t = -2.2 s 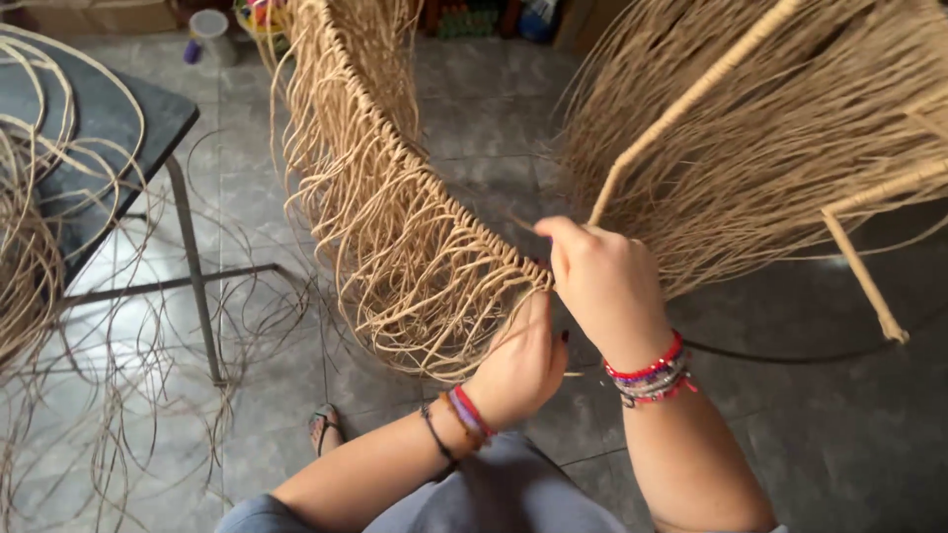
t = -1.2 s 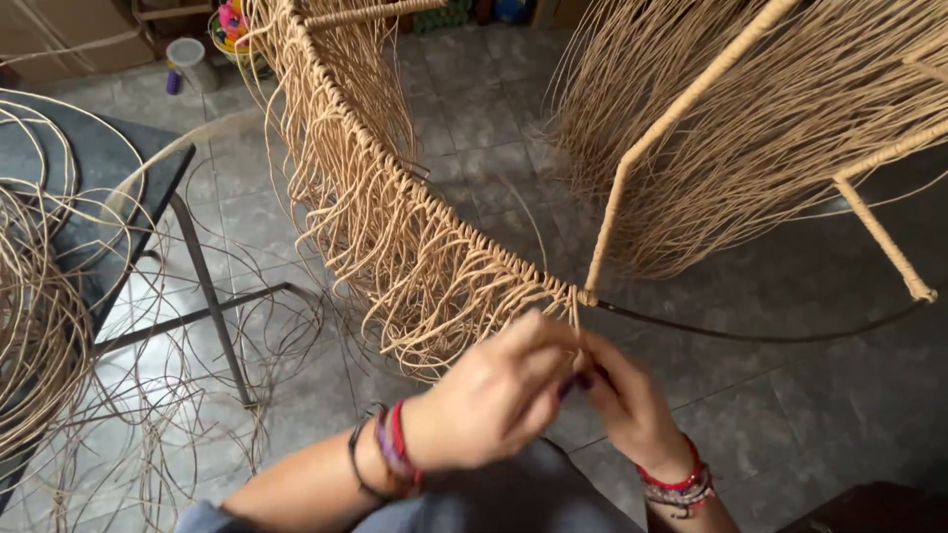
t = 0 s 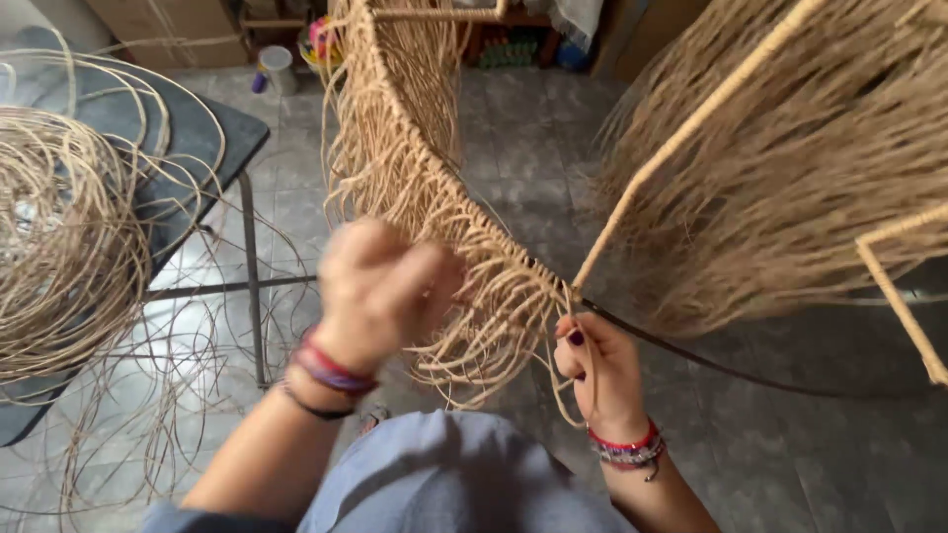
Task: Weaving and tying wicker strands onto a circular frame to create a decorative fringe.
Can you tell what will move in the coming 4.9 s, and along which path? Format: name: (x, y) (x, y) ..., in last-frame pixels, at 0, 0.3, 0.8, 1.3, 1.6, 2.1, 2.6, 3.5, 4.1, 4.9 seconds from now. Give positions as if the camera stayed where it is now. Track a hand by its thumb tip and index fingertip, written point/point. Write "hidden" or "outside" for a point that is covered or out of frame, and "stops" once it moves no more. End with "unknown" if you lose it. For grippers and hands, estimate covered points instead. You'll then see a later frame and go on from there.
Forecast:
circular frame with wicker fringe: (573, 293) (574, 287) (561, 285) (558, 274) (556, 278) (552, 268) (526, 243) (500, 220) (492, 228) (475, 247)
thin wicker strand: (570, 363) (560, 361) (560, 355) (542, 344) (530, 356) (521, 349) (500, 283) (480, 270) (475, 276) (345, 267)
left hand: (448, 250)/(433, 281) (521, 302)/(537, 278) (460, 288)/(503, 250) (533, 300)/(551, 271) (436, 261)/(448, 227) (502, 316)/(536, 283) (529, 194)/(528, 198) (482, 146)/(500, 175) (460, 128)/(457, 190) (384, 281)/(397, 315)
right hand: (574, 329)/(557, 337) (559, 331)/(549, 327) (556, 326)/(536, 327) (549, 315)/(545, 333) (546, 318)/(531, 320) (545, 317)/(525, 316) (530, 309)/(536, 298) (507, 289)/(492, 282) (497, 296)/(499, 330) (519, 291)/(523, 280)

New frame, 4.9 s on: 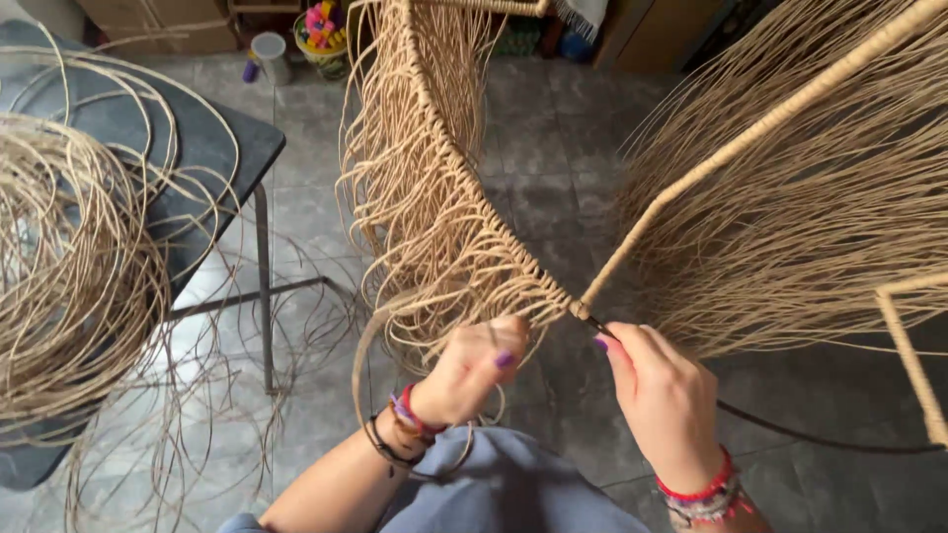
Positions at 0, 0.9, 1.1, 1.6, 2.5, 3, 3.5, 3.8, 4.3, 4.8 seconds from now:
circular frame with wicker fringe: (579, 308) (491, 185) stops
thin wicker strand: (444, 333) (536, 287) (536, 287) hidden hidden hidden hidden hidden hidden hidden
thin wicker strand: hidden hidden hidden hidden outside (38, 317) (66, 327) (79, 278) (95, 253) (73, 261)
left hand: (498, 356)/(494, 378) (524, 365)/(555, 332) (460, 357)/(487, 333) (151, 401)/(153, 365) (8, 311)/(68, 283) outside outside outside/(31, 268) (9, 222)/(51, 232) outside
right hand: (607, 341)/(609, 329) (617, 300)/(628, 269) (568, 336)/(565, 325) (214, 395)/(183, 363) outside (178, 260)/(178, 243) (209, 345)/(221, 363) (181, 307)/(165, 310) (156, 243)/(158, 261) (178, 282)/(175, 287)

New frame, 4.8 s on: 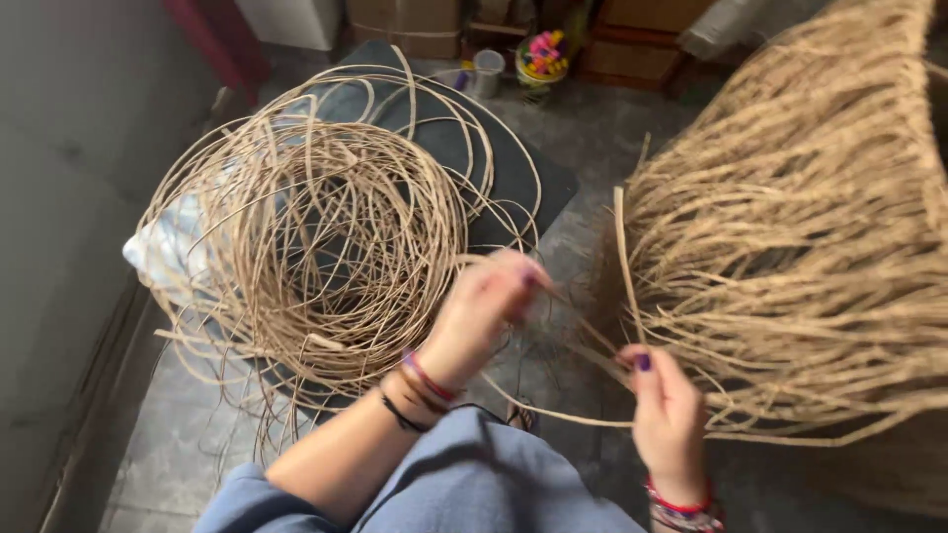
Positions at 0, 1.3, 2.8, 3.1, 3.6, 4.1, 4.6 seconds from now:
thin wicker strand: (592, 333) (787, 508) outside outside outside outside outside
left hand: (526, 273)/(550, 293) (757, 379)/(758, 412) outside (781, 432)/(795, 441) outside outside outside
right hand: (645, 363)/(622, 360) outside outside outside outside outside outside

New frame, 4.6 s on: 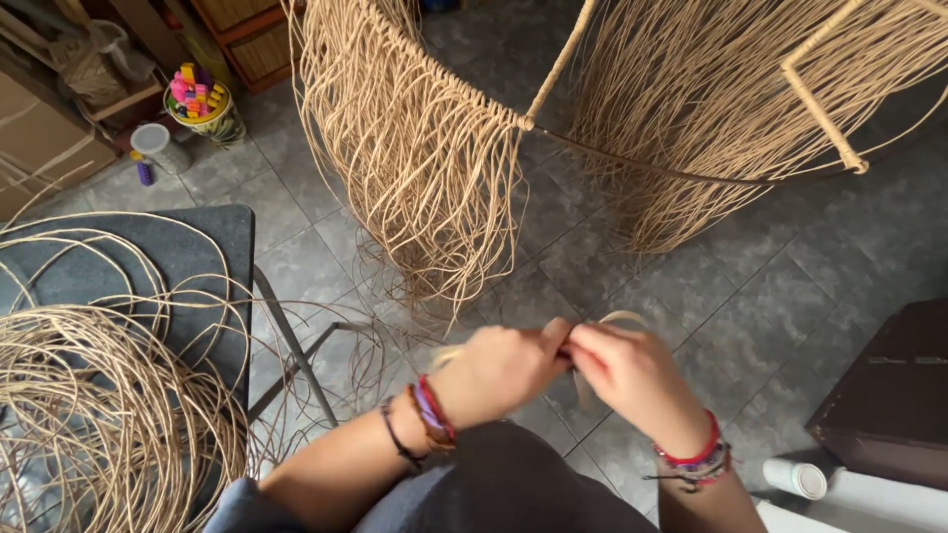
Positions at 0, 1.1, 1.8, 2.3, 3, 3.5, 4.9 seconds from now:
circular frame with wicker fringe: (527, 123) (527, 123) (527, 123) (545, 103) (533, 88) stops
thin wicker strand: (570, 348) (578, 261) (638, 177) (612, 178) (652, 203) (642, 188) (633, 220)
left hand: (570, 361)/(552, 340) (503, 249)/(516, 240) (603, 244)/(606, 226) (607, 196)/(599, 158) (660, 172)/(649, 179) (619, 165)/(624, 154) (534, 135)/(556, 160)
right hand: (577, 350)/(567, 349) (657, 292)/(655, 306) (741, 149)/(711, 153) (641, 158)/(632, 152) (647, 217)/(655, 240) (658, 214)/(656, 190) (613, 212)/(600, 217)

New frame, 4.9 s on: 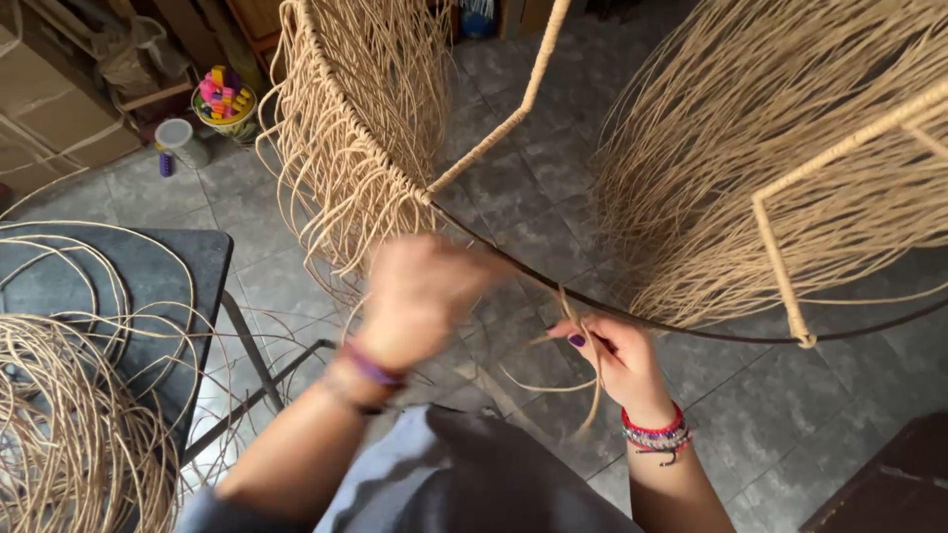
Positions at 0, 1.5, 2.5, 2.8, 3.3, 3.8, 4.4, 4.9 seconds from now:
circular frame with wicker fringe: (427, 195) (404, 172) (446, 178) (448, 176) (441, 174) (439, 185) (446, 215) (444, 231)
thin wicker strand: (578, 355) (484, 303) (523, 255) (525, 247) (518, 255) (515, 266) (467, 304) (458, 321)
left hand: (469, 256)/(493, 284) (486, 294)/(505, 251) (510, 175)/(521, 214) (514, 166)/(526, 198) (509, 150)/(514, 189) (486, 125)/(485, 186) (437, 294)/(443, 343) (423, 308)/(421, 352)
right hand: (567, 330)/(554, 330) (500, 302)/(481, 300) (529, 305)/(526, 297) (527, 296)/(507, 312) (526, 291)/(510, 302) (519, 299)/(526, 341) (498, 341)/(478, 326) (559, 288)/(555, 285)

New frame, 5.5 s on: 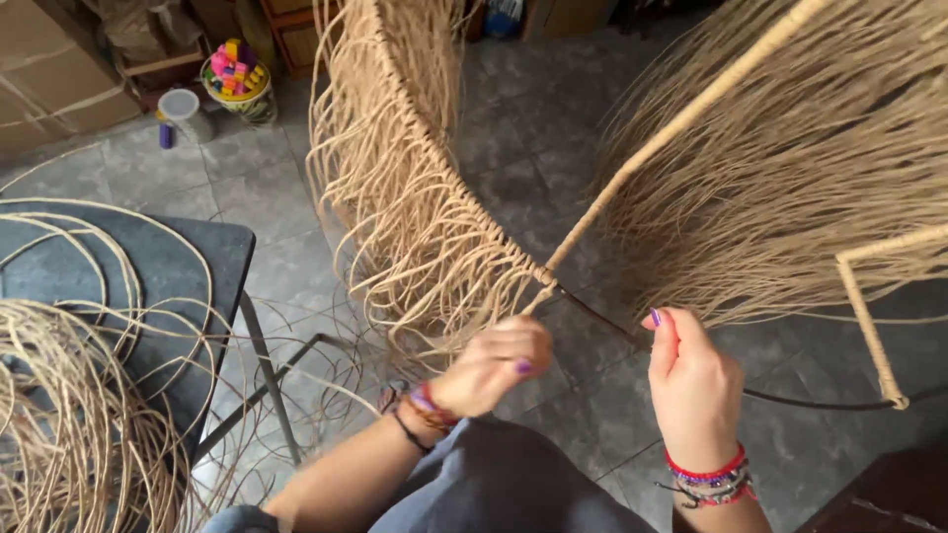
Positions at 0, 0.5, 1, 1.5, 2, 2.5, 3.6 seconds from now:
circular frame with wicker fringe: (547, 275) (572, 258) (611, 245) (587, 277) stops
thin wicker strand: (518, 318) (544, 390) (580, 410) hidden hidden hidden hidden
left hand: (525, 361)/(535, 378) (584, 311)/(606, 294) (588, 314)/(614, 301) (517, 395)/(518, 341) (175, 499)/(169, 456) outside (135, 433)/(153, 449)
right hand: (664, 318)/(654, 323) (655, 328)/(656, 318) (705, 313)/(690, 292) (534, 414)/(506, 384) (243, 485)/(187, 472) outside (59, 419)/(39, 399)

